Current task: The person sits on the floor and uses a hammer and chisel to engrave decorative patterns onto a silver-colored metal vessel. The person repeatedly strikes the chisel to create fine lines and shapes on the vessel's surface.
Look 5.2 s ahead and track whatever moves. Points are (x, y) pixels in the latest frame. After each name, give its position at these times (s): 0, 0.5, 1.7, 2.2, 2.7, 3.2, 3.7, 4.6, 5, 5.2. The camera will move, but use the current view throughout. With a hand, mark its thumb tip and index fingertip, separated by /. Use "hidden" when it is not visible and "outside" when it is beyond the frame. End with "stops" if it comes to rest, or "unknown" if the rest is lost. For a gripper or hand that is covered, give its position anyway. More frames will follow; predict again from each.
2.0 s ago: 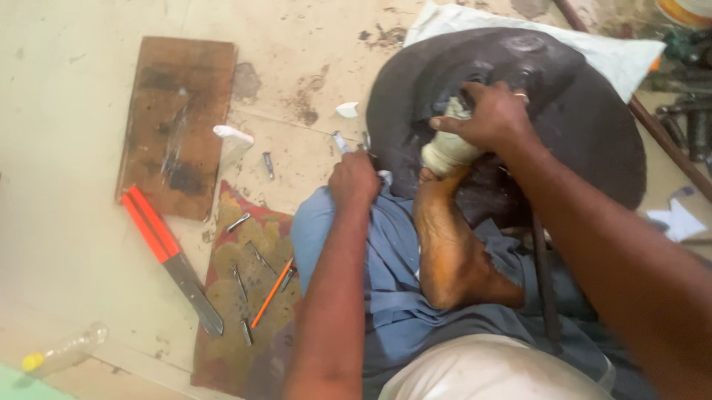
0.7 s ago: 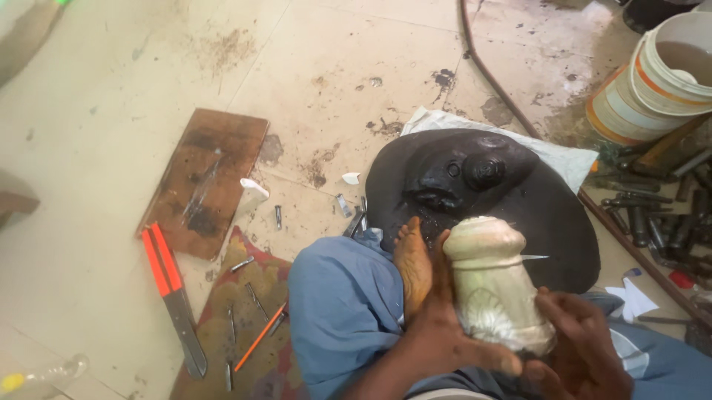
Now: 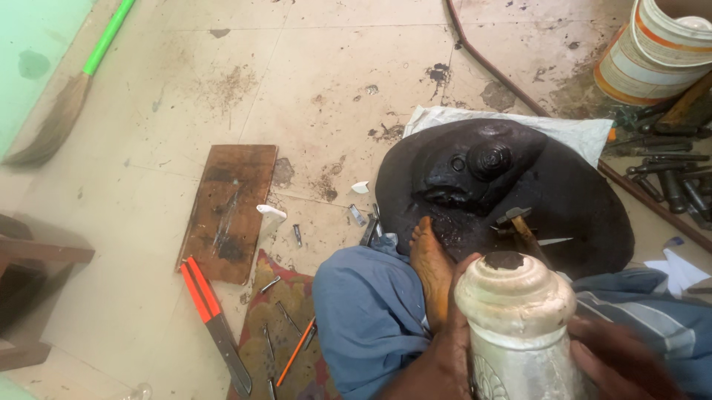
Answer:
silver metal vessel: (518, 331) (518, 333) (525, 333) (527, 331) (520, 337) (521, 336) (529, 341) (533, 317) (508, 316) (468, 299)
left hand: (473, 380)/(478, 270) (501, 389)/(494, 268) (520, 378)/(510, 273) (541, 370)/(507, 267) (545, 378)/(473, 266) (549, 388)/(467, 270) (526, 384)/(482, 270) (519, 372)/(472, 275) (495, 379)/(469, 291) (475, 354)/(438, 290)
right hand: (590, 359)/(578, 325) (594, 374)/(581, 336) (584, 387)/(566, 341) (588, 386)/(569, 340) (582, 392)/(570, 338) (557, 397)/(553, 334) (588, 399)/(594, 327) (576, 357)/(597, 274) (552, 315)/(542, 263) (497, 276)/(482, 246)

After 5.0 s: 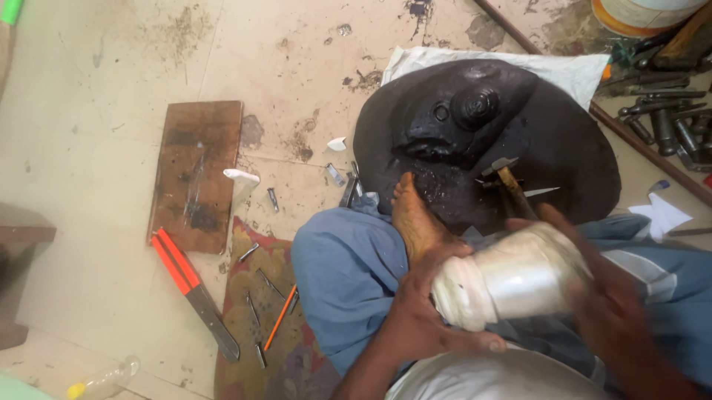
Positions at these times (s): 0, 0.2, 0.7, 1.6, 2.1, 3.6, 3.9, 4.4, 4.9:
silver metal vessel: (510, 278) (464, 259) (419, 246) (421, 251) (412, 251) (402, 236) (401, 242) (393, 245) (404, 222)
wooden-handled hammer: (516, 196) (516, 196) (516, 196) (516, 196) (516, 196) (535, 222) (539, 227) (575, 190) (579, 196)
left hand: (496, 346)/(466, 253) (473, 318)/(431, 251) (453, 289)/(396, 255) (396, 246)/(384, 214) (368, 202)/(403, 201) (381, 199)/(399, 198) (384, 202)/(399, 198) (377, 208)/(392, 199) (394, 189)/(393, 172)
right hand: (560, 276)/(548, 216) (497, 233)/(480, 199) (424, 214)/(415, 201) (467, 252)/(463, 238) (446, 281)/(447, 258) (540, 248)/(545, 218) (538, 236)/(538, 228) (569, 234)/(582, 195) (554, 234)/(566, 207)

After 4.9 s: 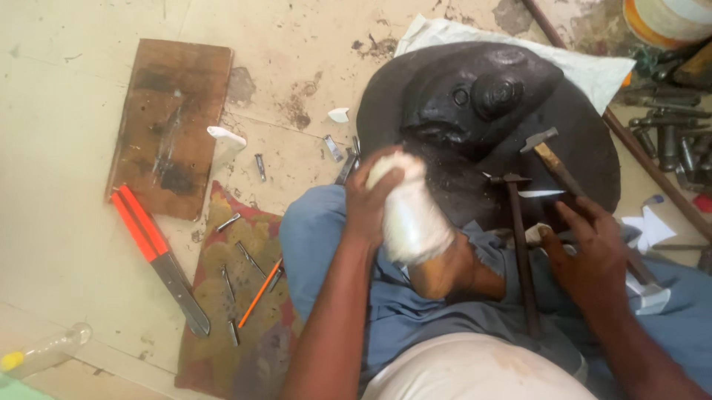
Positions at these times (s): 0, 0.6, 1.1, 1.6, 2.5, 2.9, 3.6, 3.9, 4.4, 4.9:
silver metal vessel: (409, 209) (473, 159) (465, 161) (459, 161) (459, 163) (458, 162) (466, 169) (468, 164) (459, 163) (461, 161)
dark slim hammer: (521, 253) (521, 253) (549, 224) (546, 212) (504, 208) (486, 208) (516, 199) (518, 193) (497, 204) (512, 196)
left hand: (404, 173)/(403, 153) (489, 169)/(463, 111) (455, 215)/(445, 128) (454, 213)/(441, 126) (454, 206)/(443, 126) (456, 205)/(444, 130) (457, 215)/(446, 130) (458, 216)/(446, 130) (458, 204)/(448, 127) (459, 211)/(445, 128)
right hand: (550, 235)/(566, 209) (482, 211)/(492, 176) (522, 241)/(533, 216) (534, 256)/(539, 217) (531, 251)/(533, 211) (531, 249)/(528, 209) (534, 246)/(533, 210) (538, 252)/(531, 212) (534, 258)/(526, 216) (539, 233)/(544, 196)

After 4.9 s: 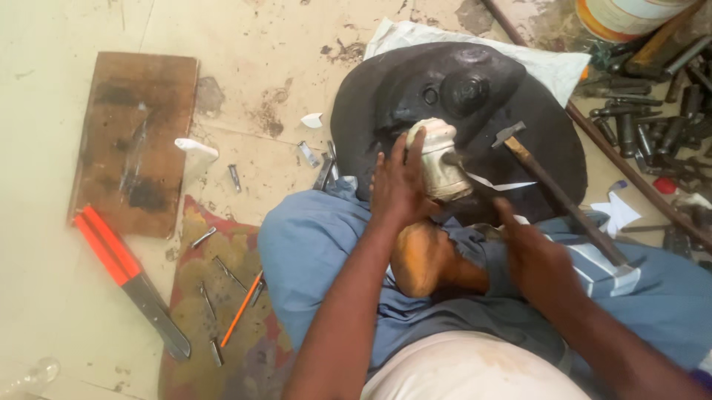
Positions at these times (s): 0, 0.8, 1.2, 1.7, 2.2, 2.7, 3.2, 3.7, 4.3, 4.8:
dark slim hammer: (492, 196) (492, 193) (510, 189) (483, 185) (495, 195) (514, 186) (515, 180) (515, 185) (488, 192) (514, 187)
left hand: (441, 210)/(421, 129) (433, 205)/(415, 124) (431, 203)/(414, 124) (429, 206)/(411, 125) (428, 209)/(411, 128) (425, 210)/(408, 130) stops
right hand: (519, 226)/(521, 190) (515, 234)/(524, 196) (509, 227)/(515, 189) (503, 222)/(502, 184) (504, 224)/(512, 188) (502, 227)/(506, 191) (498, 226)/(502, 196) (501, 222)/(504, 193) (496, 220)/(499, 189) (501, 228)/(501, 204)

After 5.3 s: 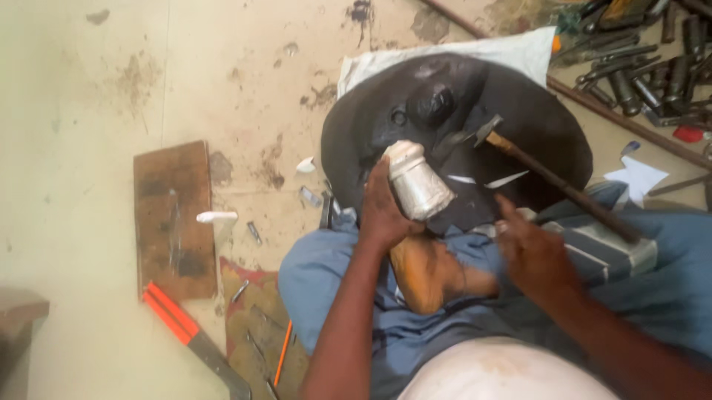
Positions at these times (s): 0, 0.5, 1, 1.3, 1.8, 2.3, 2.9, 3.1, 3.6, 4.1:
silver metal vessel: (417, 181) (419, 178) (427, 182) (423, 184) (433, 186) (425, 187) (433, 187) (429, 187) (436, 195) (436, 195)
dark slim hammer: (492, 198) (478, 208) (501, 208) (517, 202) (502, 201) (509, 225) (511, 267) stops
left hand: (426, 231)/(384, 160) (436, 223)/(391, 148) (445, 225)/(409, 144) (436, 227)/(402, 147) (437, 234)/(406, 153) (427, 235)/(394, 157) (440, 241)/(397, 158) (434, 243)/(388, 162) (219, 286)/(211, 280) outside
right hand: (500, 236)/(498, 205) (499, 247)/(488, 207) (517, 243)/(513, 213) (528, 238)/(525, 212) (523, 236)/(522, 205) (528, 242)/(516, 233) (514, 249)/(518, 225) (523, 248)/(529, 225) (486, 222)/(489, 199) unknown

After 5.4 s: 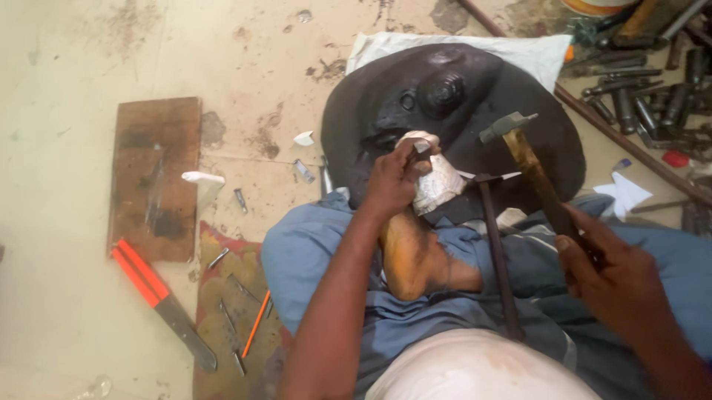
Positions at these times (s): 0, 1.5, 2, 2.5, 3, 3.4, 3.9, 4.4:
wooden-handled hammer: (547, 194) (539, 154) (505, 182) (559, 144) (513, 165) (561, 138) (500, 170) (550, 129)
thick steel chisel: (421, 150) (418, 156) (418, 155) (425, 142) (426, 137) (434, 134) (423, 148) (419, 147)
left hand: (428, 162)/(432, 139) (422, 164)/(431, 145) (419, 164)/(431, 141) (425, 155)/(429, 137) (439, 148)/(435, 127) (439, 150)/(434, 128) (420, 154)/(430, 142) (418, 162)/(422, 142)
right hand: (567, 245)/(571, 210) (556, 233)/(561, 187) (542, 222)/(546, 173) (558, 207)/(565, 168) (555, 211)/(561, 173) (568, 210)/(579, 180) (544, 216)/(544, 172) (569, 216)/(571, 168)

